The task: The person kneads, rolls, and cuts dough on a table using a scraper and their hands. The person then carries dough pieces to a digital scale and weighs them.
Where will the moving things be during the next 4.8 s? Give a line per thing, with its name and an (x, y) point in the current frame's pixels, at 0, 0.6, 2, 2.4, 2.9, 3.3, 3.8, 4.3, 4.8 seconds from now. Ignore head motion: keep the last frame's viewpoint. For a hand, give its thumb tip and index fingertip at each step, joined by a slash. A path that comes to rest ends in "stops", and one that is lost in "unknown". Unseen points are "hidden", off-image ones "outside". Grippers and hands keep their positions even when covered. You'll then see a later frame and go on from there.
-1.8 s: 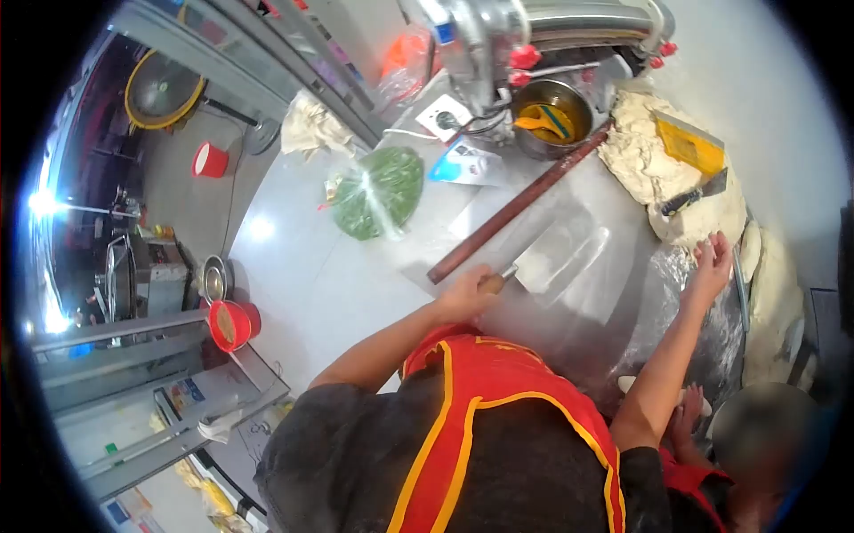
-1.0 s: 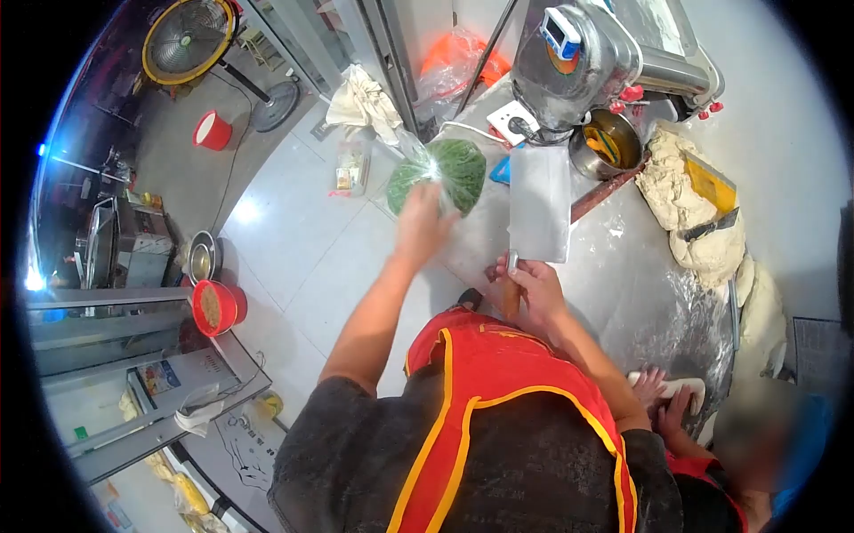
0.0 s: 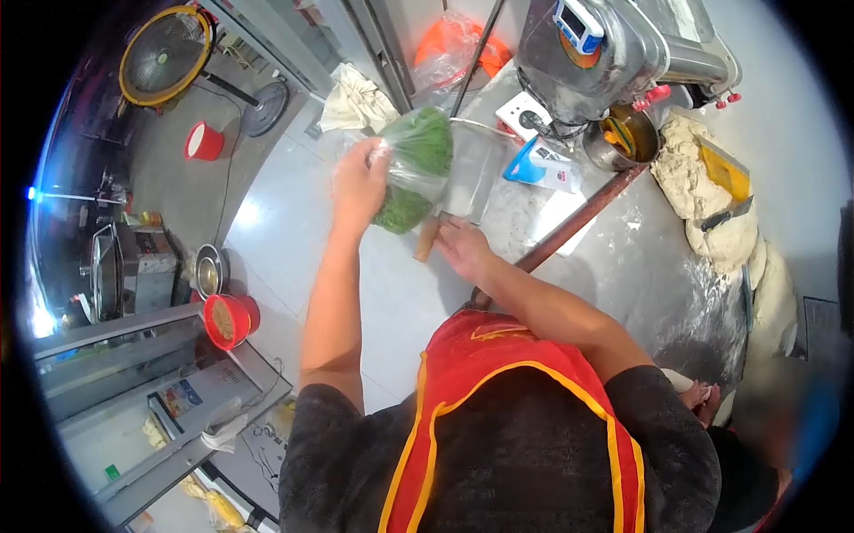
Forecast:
cleaver with wooden handle: (462, 187) (410, 215) stops
plastic bag of chopped greens: (411, 168) (472, 193) (465, 173) stops
long wooden rolling pin: (567, 229) (567, 229) (574, 230) (581, 211) (586, 206) (576, 213) (572, 206) (568, 195) (560, 196)
black-handled metal putty knife: (727, 215) (727, 215) (727, 215) (727, 215) (727, 215) (727, 215) (727, 215) (728, 214) (750, 234)
left hand: (384, 152)/(381, 147) (466, 187)/(452, 161) (555, 266)/(550, 263) (565, 246)/(546, 231) (561, 245)/(552, 229) (557, 247)/(552, 229) (552, 235)/(549, 217) (550, 232)/(546, 213) (581, 242)/(590, 222)
right hand: (438, 226)/(435, 218) (444, 270)/(439, 269) (518, 287)/(514, 280) (622, 250)/(616, 239) (645, 175)/(644, 172) (644, 164)/(641, 173) (650, 149)/(647, 155) (713, 218)/(726, 226) (734, 226)/(738, 222)

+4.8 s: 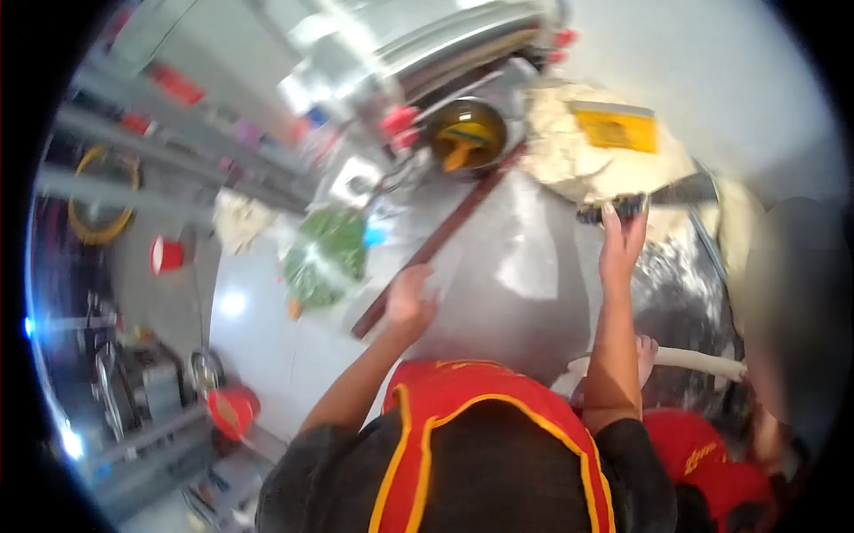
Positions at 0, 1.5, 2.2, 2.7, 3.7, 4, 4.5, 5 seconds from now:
black-handled metal putty knife: (647, 201) (433, 188) stops
yellow dough scraper: (615, 127) (615, 127) (615, 127) (615, 127) (611, 120) (664, 149) (631, 200) (604, 201)
left hand: (432, 291)/(430, 270) (507, 307)/(510, 280) (526, 315)/(526, 281) (526, 268)/(521, 236) (588, 176)/(581, 144) (508, 190)/(510, 167) (491, 205)/(494, 188) (463, 241)/(457, 222)
right hand: (607, 208)/(615, 198) (551, 246)/(578, 223) (572, 257)/(609, 235) (658, 238)/(687, 237) (641, 134)/(635, 118) (676, 180)/(672, 160) (643, 236)/(642, 218) (614, 229)/(619, 203)

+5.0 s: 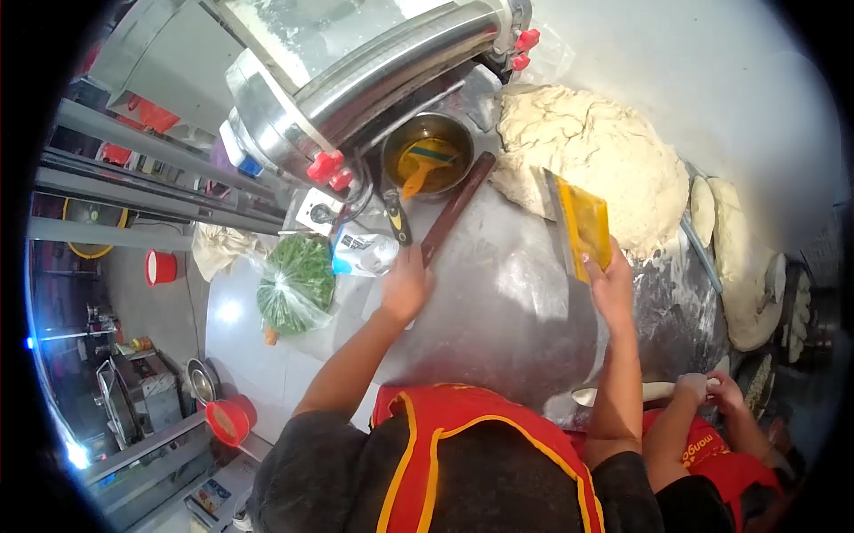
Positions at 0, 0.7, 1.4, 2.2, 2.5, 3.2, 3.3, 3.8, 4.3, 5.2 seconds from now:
long wooden rolling pin: (424, 253) (421, 278) (425, 250) (492, 209) stops
yellow dough scraper: (579, 224) (511, 203) (617, 191) (603, 270) (567, 295) (537, 295) (536, 295) (528, 294) stops
left hand: (427, 270)/(420, 250) (419, 304)/(409, 272) (467, 236)/(456, 202) (523, 191)/(537, 157) (536, 207)/(541, 161) (543, 199)/(533, 160) (544, 200)/(534, 161) (537, 198)/(533, 162) (538, 198)/(534, 163) (545, 206)/(540, 151)
right hand: (590, 256)/(597, 227) (521, 210)/(532, 163) (637, 217)/(648, 167) (604, 300)/(633, 264) (572, 335)/(594, 291) (545, 337)/(562, 290) (545, 338)/(560, 291) (538, 338)/(551, 288) stops

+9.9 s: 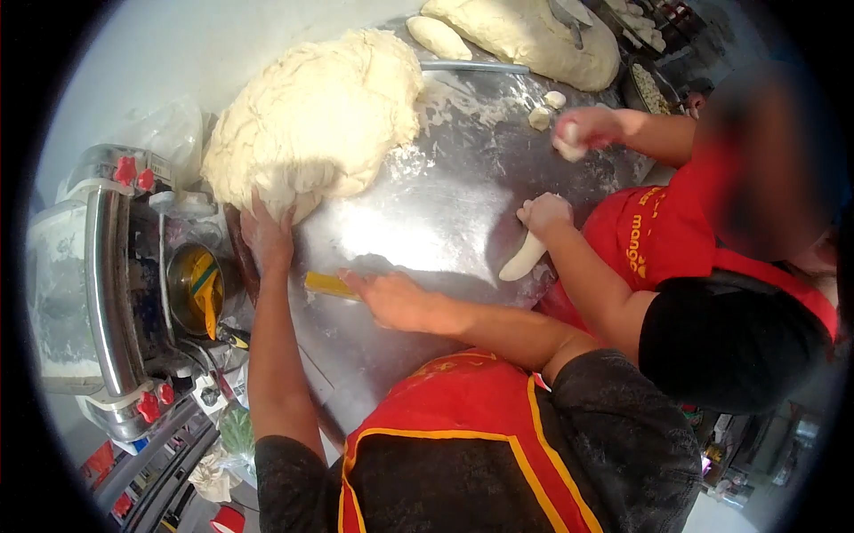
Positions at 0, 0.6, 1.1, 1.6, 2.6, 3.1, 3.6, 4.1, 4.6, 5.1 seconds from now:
yellow dough scraper: (336, 285) (337, 286) (337, 290) (373, 283) (354, 314) (341, 387) (350, 388) (356, 375) (356, 363) (353, 355)
left hand: (288, 209)/(253, 188) (289, 209)/(254, 188) (289, 213)/(254, 191) (327, 273)/(313, 249) (328, 331)/(330, 322) (319, 411)/(321, 398) (331, 414)/(331, 403) (336, 400)/(334, 388) (330, 386)/(330, 375) (331, 379)/(330, 368)
right hand: (378, 305)/(345, 270) (379, 304)/(346, 270) (372, 305)/(350, 280) (390, 281)/(373, 263) (407, 184)/(413, 154) (357, 320)/(340, 289) (365, 261)/(354, 231) (439, 198)/(454, 173) (423, 254)/(422, 223) (428, 196)/(428, 191)

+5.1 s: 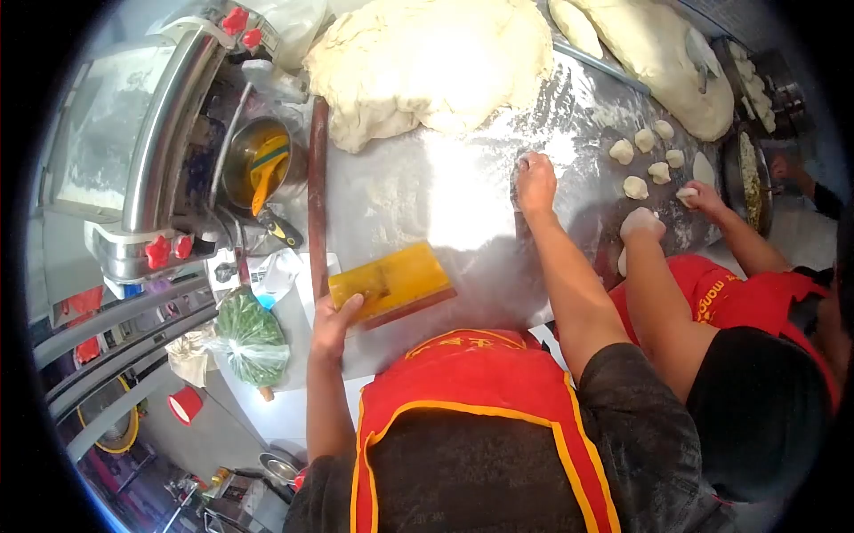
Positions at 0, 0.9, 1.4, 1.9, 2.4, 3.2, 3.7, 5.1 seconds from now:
yellow dough scraper: (391, 284) (379, 279) (363, 275) (374, 255) (405, 219) (343, 65) (349, 100) (444, 107)
thick strip of dough: hidden hidden hidden hidden hidden hidden (382, 127) (410, 157)
left hand: (358, 298)/(362, 287) (349, 294)/(353, 286) (328, 288)/(331, 277) (336, 266)/(339, 254) (385, 228)/(388, 219) (388, 113)/(341, 92) (393, 154)/(370, 131) (465, 150)/(480, 121)
right hand: (522, 165)/(523, 160) (498, 75)/(501, 69) (470, 195)/(471, 164) (560, 78)/(576, 62) (431, 202)/(435, 164) (377, 65)/(374, 51) (379, 90)/(372, 86) (475, 108)/(470, 97)

